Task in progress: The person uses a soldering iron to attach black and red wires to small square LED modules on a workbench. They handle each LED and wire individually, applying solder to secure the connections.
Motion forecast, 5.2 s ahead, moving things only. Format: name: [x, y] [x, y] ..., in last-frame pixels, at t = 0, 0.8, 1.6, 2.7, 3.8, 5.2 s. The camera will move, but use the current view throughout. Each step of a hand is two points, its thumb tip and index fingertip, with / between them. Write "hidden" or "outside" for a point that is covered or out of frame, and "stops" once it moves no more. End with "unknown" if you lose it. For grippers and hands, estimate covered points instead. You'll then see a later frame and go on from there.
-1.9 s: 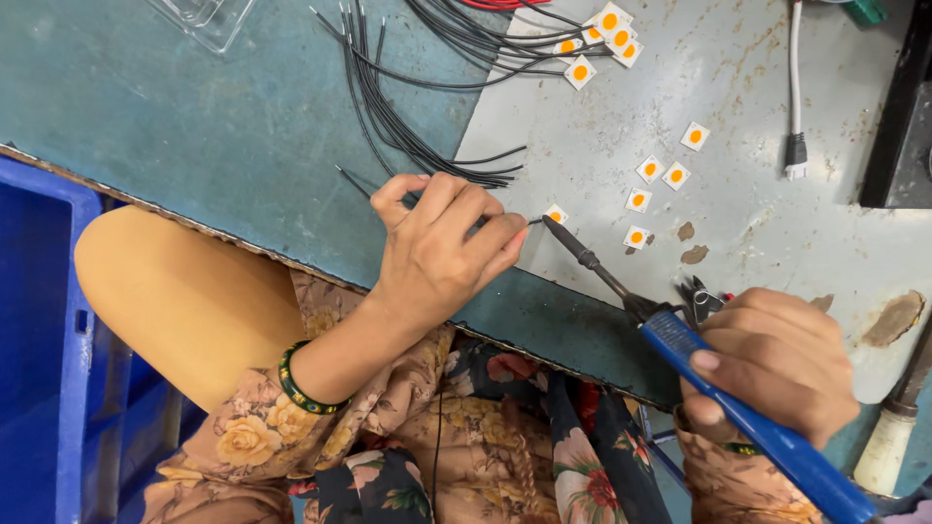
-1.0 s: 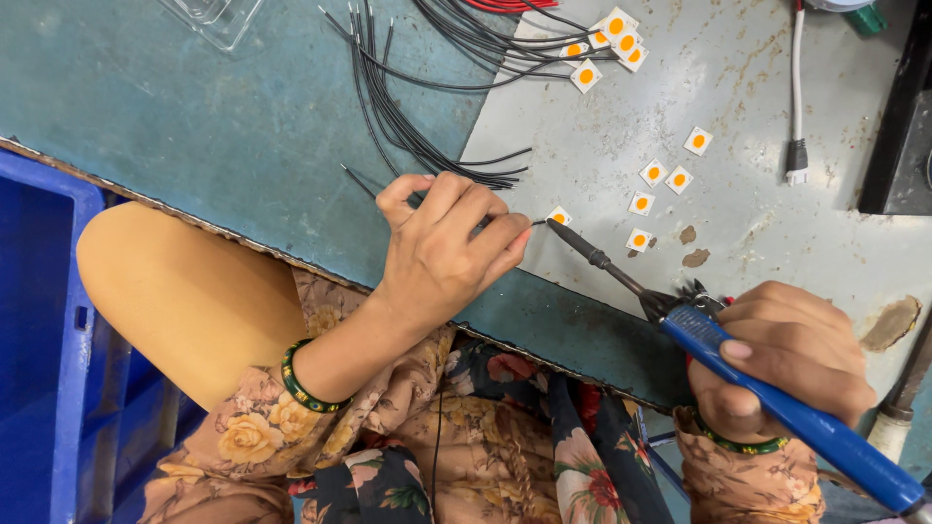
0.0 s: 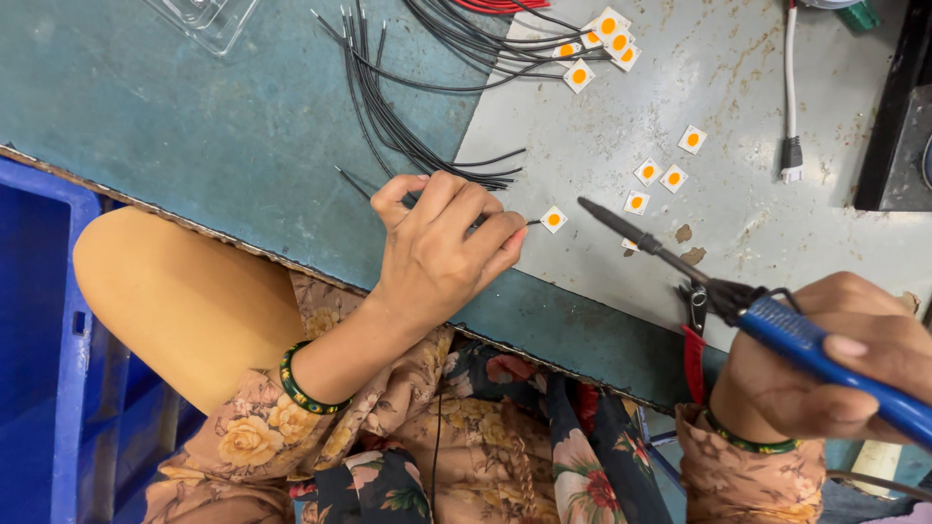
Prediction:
blue soldering iron: [766, 317] outside outside outside outside [823, 300]
square white LED module: [553, 220] [623, 146] hidden hidden hidden hidden
square white LED module: [673, 178] [673, 178] [687, 182] [593, 217] stops
square white LED module: [648, 172] [648, 172] [655, 168] [586, 194] stops
short black wire: [428, 211] [476, 131] hidden hidden hidden hidden
short black wire: hidden hidden hidden [423, 209] [487, 198] [462, 220]
left hand: [523, 228]/[515, 228] [569, 159]/[559, 160] [660, 233]/[700, 188] [453, 230]/[454, 205] [575, 252]/[581, 209] [531, 275]/[553, 255]
right hand: [853, 397]/[841, 363] outside outside outside/[931, 295] outside/[924, 283] outside/[891, 315]

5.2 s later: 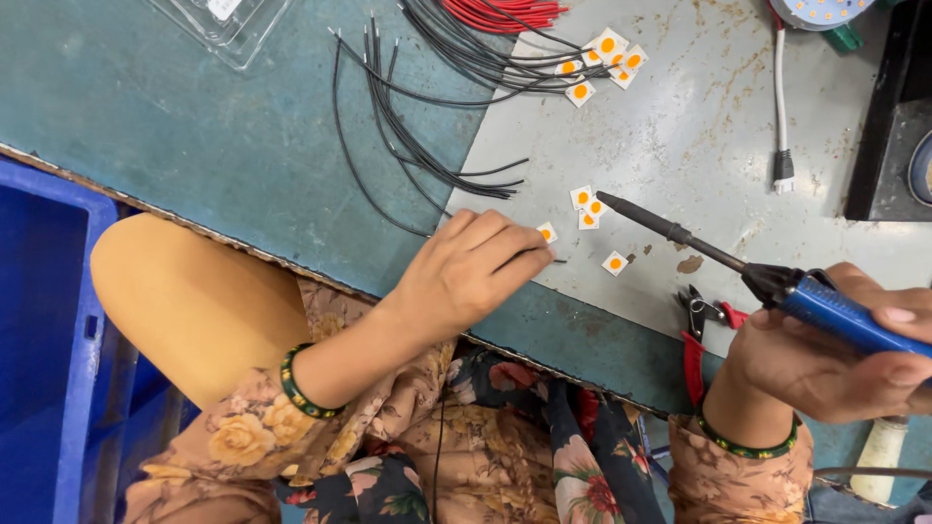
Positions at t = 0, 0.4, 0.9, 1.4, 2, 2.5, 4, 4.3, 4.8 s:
blue soldering iron: [808, 297] [767, 302] [763, 304] [711, 311] [689, 317] [677, 326] [691, 326] [711, 317] [870, 267]
square white LED module: [546, 233] [546, 233] [546, 233] [546, 233] [546, 233] [546, 233] [546, 233] [553, 230] [562, 216]
short black wire: [454, 218] [429, 188] [430, 195] [430, 203] [428, 207] [427, 211] [424, 210] [424, 209] [435, 194]
left hand: [523, 274]/[545, 253] [501, 232]/[514, 223] [511, 234]/[518, 223] [511, 237]/[520, 223] [511, 239]/[519, 224] [511, 241]/[517, 230] [507, 239]/[514, 230] [505, 239]/[513, 230] [520, 226]/[527, 217]
right hand: [920, 359]/[873, 312] [879, 357]/[876, 327] [852, 357]/[847, 319] [785, 367]/[810, 346] [744, 373]/[768, 336] [721, 388]/[758, 344] [743, 390]/[777, 355] [776, 377]/[805, 361] outside

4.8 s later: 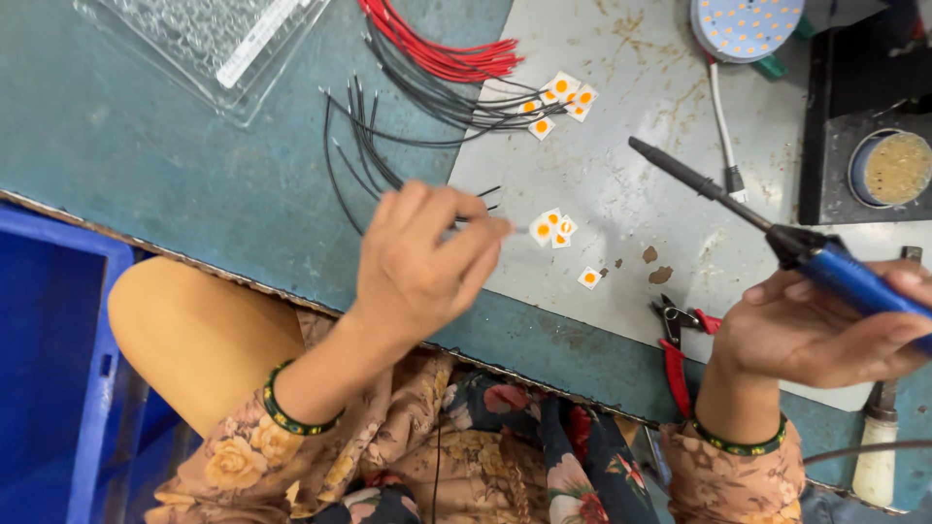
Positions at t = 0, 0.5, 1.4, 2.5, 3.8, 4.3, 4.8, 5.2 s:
blue soldering iron: [824, 262] [893, 257] [890, 251] [885, 240] [868, 230] [873, 231] [875, 234] [882, 239]
square white LED module: [542, 230] [596, 115] [602, 104] stops
square white LED module: [561, 239] [561, 239] [535, 264] stops
square white LED module: [553, 217] [553, 217] [553, 217] [553, 217] [561, 211] [545, 197] stops
short black wire: [415, 215] [491, 98] hidden hidden hidden hidden hidden hidden
left hand: [495, 241]/[500, 232] [577, 152]/[599, 114] [538, 282]/[548, 253] [555, 248]/[555, 215] [546, 200]/[574, 182] [563, 203]/[544, 169] [567, 224]/[594, 206] [573, 229]/[582, 202]
right hand: [922, 325]/[894, 275] outside outside/[885, 270] outside/[857, 290] outside/[856, 308] outside/[860, 303] outside/[863, 300] outside/[874, 299]

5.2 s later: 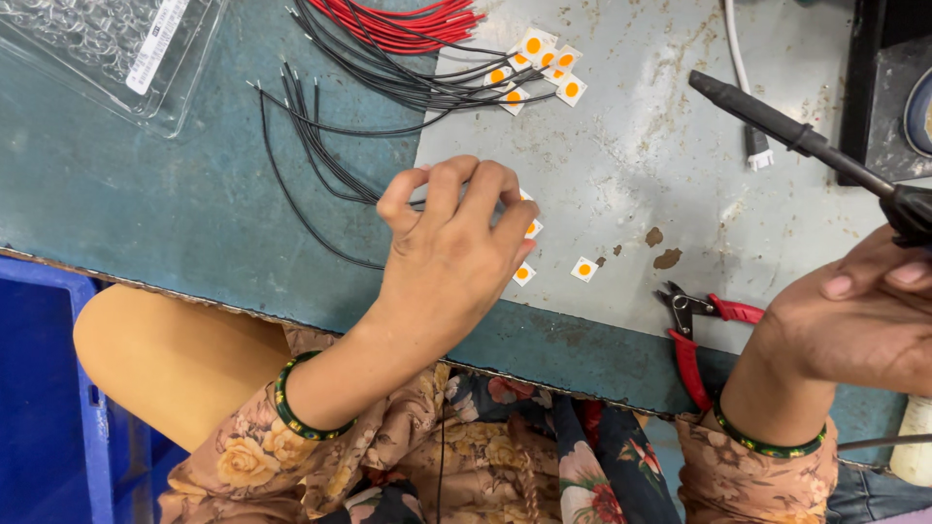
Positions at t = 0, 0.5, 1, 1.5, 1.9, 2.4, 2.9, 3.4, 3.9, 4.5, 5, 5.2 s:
blue soldering iron: [909, 210] outside outside outside [906, 218] [893, 201] [732, 357] [634, 385] [624, 390] [610, 389] [586, 397] [622, 403]
square white LED module: [584, 269] [585, 270] [583, 261] [578, 241] stops
short black wire: hidden hidden hidden hidden [342, 221] [306, 248] [338, 296] [330, 288] [324, 287] [326, 285] stops
left hand: [526, 244]/[529, 216] [575, 276]/[583, 263] [593, 283]/[589, 258] [521, 225]/[521, 197] [430, 241]/[420, 228] [419, 232]/[409, 228] [453, 304]/[445, 295] [456, 295]/[449, 289] [453, 289]/[448, 289] [454, 288]/[450, 289] [437, 285]/[452, 278] [438, 286]/[450, 280]
right hand: outside/[902, 283] outside/[907, 285] outside/[924, 285] outside/[912, 279] outside/[870, 275] outside/[891, 282] [821, 424]/[838, 395] [684, 462]/[736, 421] [667, 463]/[719, 422] [650, 465]/[699, 417] [628, 481]/[677, 426] [661, 477]/[711, 437]

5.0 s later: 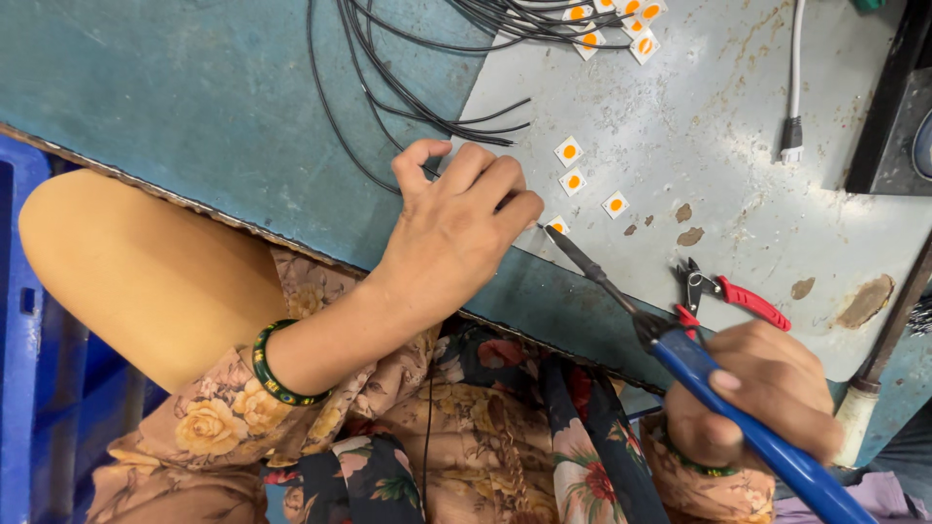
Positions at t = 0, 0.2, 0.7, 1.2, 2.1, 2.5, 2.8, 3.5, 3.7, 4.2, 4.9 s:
blue soldering iron: [674, 348] [708, 357] [700, 351] [846, 309] [866, 277] [802, 325] [745, 311] [725, 302] [724, 302] [717, 302] [703, 308]
square white LED module: [556, 229] [556, 228] [560, 229] [559, 247] stops
short black wire: [433, 173] [432, 173] [433, 174] [519, 236] stops
short black wire: hidden hidden hidden hidden [468, 133] [451, 147] stops
left hand: [510, 217]/[528, 211] [510, 218]/[526, 213] [510, 217]/[528, 212] [507, 178]/[503, 155] [532, 157]/[532, 146] [537, 189]/[549, 180] [547, 195]/[542, 182] [542, 183]/[546, 180] [542, 181]/[547, 180] [544, 179]/[545, 180] [526, 180]/[546, 172]
right hand: [730, 428]/[768, 382] [763, 426]/[796, 395] [749, 425]/[786, 393] [920, 403]/[907, 330] outside/[930, 294] [871, 395]/outside [808, 388]/[836, 360] [792, 377]/[820, 338] [790, 376]/[815, 338] [781, 374]/[808, 342] [753, 383]/[797, 350]

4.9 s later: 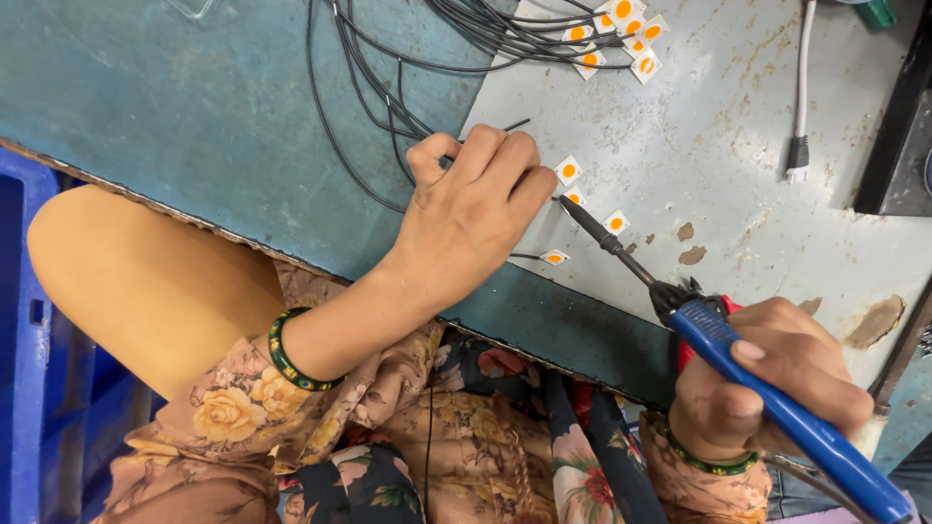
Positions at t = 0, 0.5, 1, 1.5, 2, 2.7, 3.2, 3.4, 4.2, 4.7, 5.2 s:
blue soldering iron: [696, 322] [708, 324] [757, 320] [772, 313] [775, 317] [818, 317] [756, 283] [736, 283] [707, 289] [699, 289] [693, 291]
square white LED module: [574, 198] [574, 198] [566, 203] [554, 233] stops
short black wire: [446, 164] [444, 165] [439, 168] [490, 239] stops
short black wire: hidden hidden hidden hidden [417, 98] [426, 154] stops
left hand: [522, 192]/[542, 185] [521, 193]/[541, 181] [519, 204]/[537, 194] [495, 188]/[486, 174] [486, 124]/[476, 122] [527, 185]/[528, 173] [508, 189]/[525, 173] [503, 185]/[525, 167] [506, 182]/[528, 164] stops
right hand: [744, 399]/[790, 364] [758, 397]/[801, 365] [820, 393]/[839, 365] [840, 397]/[858, 351] [847, 399]/[869, 357] [910, 412]/[907, 354] [855, 350]/[870, 313] [820, 358]/[839, 317] [772, 361]/[805, 327] [762, 362]/[799, 327] [745, 365]/[786, 332]

